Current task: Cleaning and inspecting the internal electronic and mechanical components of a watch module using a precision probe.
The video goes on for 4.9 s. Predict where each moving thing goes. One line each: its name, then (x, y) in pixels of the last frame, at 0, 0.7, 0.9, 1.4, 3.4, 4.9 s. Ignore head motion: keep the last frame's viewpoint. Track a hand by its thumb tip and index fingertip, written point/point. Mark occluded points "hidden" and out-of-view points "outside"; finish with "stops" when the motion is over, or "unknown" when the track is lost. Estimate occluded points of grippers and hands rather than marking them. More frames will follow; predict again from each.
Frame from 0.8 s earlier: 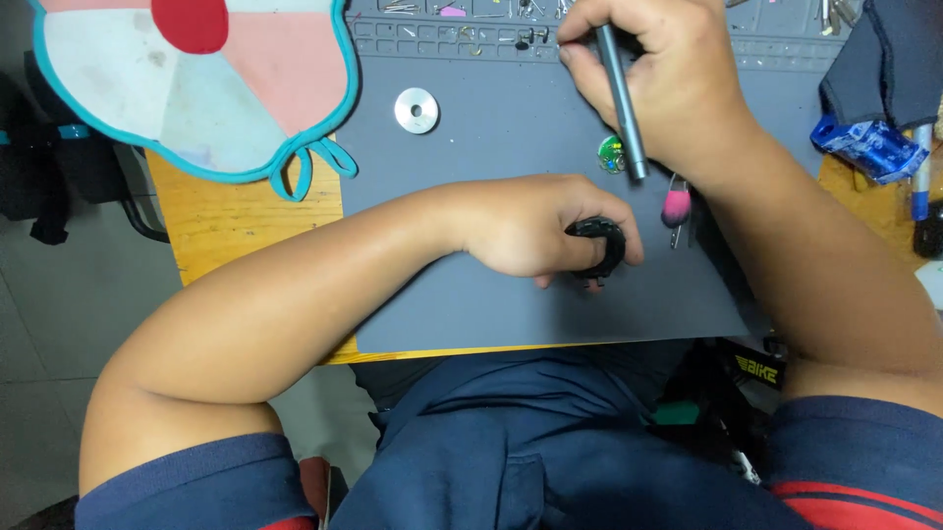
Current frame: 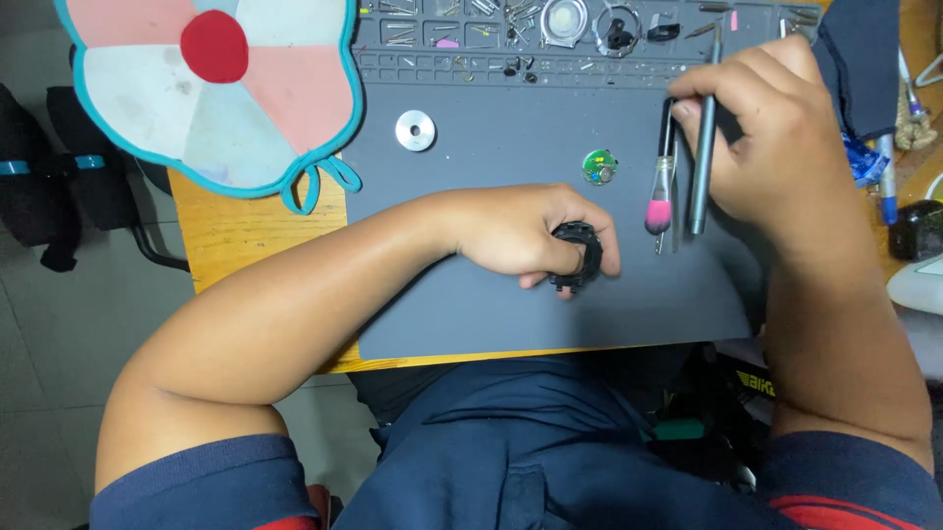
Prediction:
grey metal precision probe: (706, 144) (752, 170) stops
black watch case: (576, 255) (579, 261) (578, 262) (580, 263) (774, 212) (519, 195)
left hand: (571, 255)/(609, 281) (578, 269)/(607, 289) (579, 268)/(607, 289) (579, 267)/(607, 286) (800, 177)/(844, 182) (501, 189)/(538, 141)
right hand: (684, 101)/(677, 97) (539, 374)/(548, 387) (521, 357)/(534, 358) (513, 350)/(519, 328) (760, 234)/(787, 198) (505, 216)/(504, 199)

